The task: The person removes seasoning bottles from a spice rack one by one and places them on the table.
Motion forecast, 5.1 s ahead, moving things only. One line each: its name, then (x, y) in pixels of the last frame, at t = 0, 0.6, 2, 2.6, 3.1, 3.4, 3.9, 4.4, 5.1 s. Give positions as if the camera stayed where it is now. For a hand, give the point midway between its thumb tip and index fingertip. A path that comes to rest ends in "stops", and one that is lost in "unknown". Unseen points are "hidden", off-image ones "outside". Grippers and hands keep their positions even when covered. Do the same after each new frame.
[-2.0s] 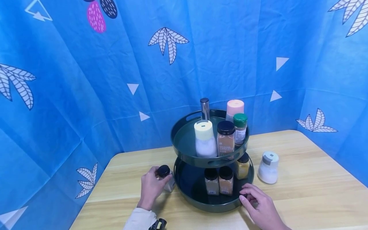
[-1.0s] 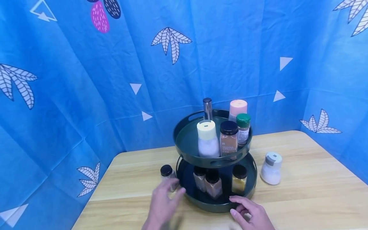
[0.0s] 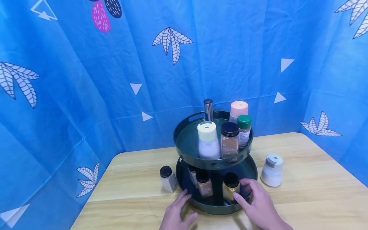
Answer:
black-lidded jar of yellow spice: (231, 187) (230, 186) (233, 182) (235, 180) (236, 179) (237, 179) (241, 177) (243, 176) (247, 175)
right hand: (235, 189) (226, 183) (232, 178) (234, 175) (235, 173) (237, 173) (240, 171) (243, 169) (248, 168)

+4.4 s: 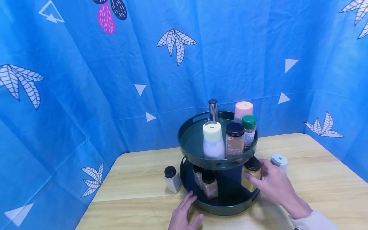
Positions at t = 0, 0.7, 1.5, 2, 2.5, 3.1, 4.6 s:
black-lidded jar of yellow spice: (251, 174) (255, 173) (259, 172) (262, 172) (265, 171) (268, 172) (274, 176)
right hand: (248, 169) (253, 169) (257, 168) (259, 167) (262, 166) (265, 167) (273, 173)

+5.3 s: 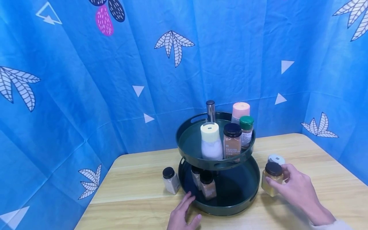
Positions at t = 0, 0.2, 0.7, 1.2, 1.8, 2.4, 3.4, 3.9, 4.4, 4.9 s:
right hand: (271, 175) (271, 175) (271, 177) (271, 179) (271, 181) (271, 182) (272, 181) (279, 184) (247, 202) (227, 212)

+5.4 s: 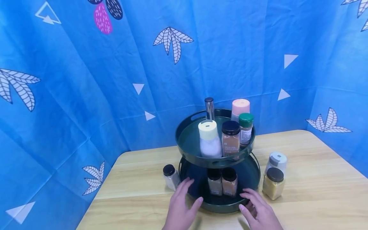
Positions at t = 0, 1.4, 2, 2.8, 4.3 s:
black-capped square bottle of brown spice: (215, 183) (216, 183) (214, 183) (210, 182) (206, 180)
left hand: (196, 188) (214, 176) (214, 178) (210, 178) (204, 175)

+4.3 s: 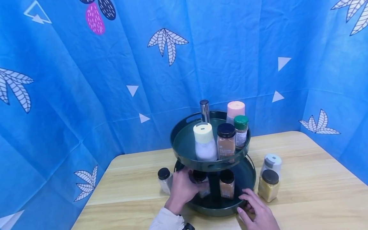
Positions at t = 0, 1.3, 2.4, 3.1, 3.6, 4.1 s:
black-capped square bottle of brown spice: (201, 183) (193, 180) (188, 179) (185, 178) (184, 178) (182, 178)
left hand: (200, 177) (192, 175) (186, 174) (184, 174) (183, 173) (180, 173)

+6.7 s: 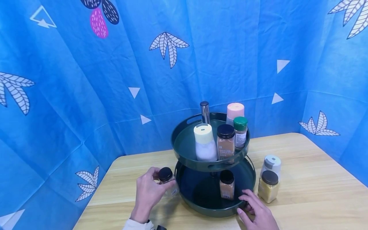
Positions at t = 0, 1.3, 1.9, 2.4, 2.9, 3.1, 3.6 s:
black-capped square bottle of brown spice: (168, 183) (169, 190) (170, 191) (171, 193) stops
left hand: (166, 178) (166, 184) (167, 187) (168, 189) stops

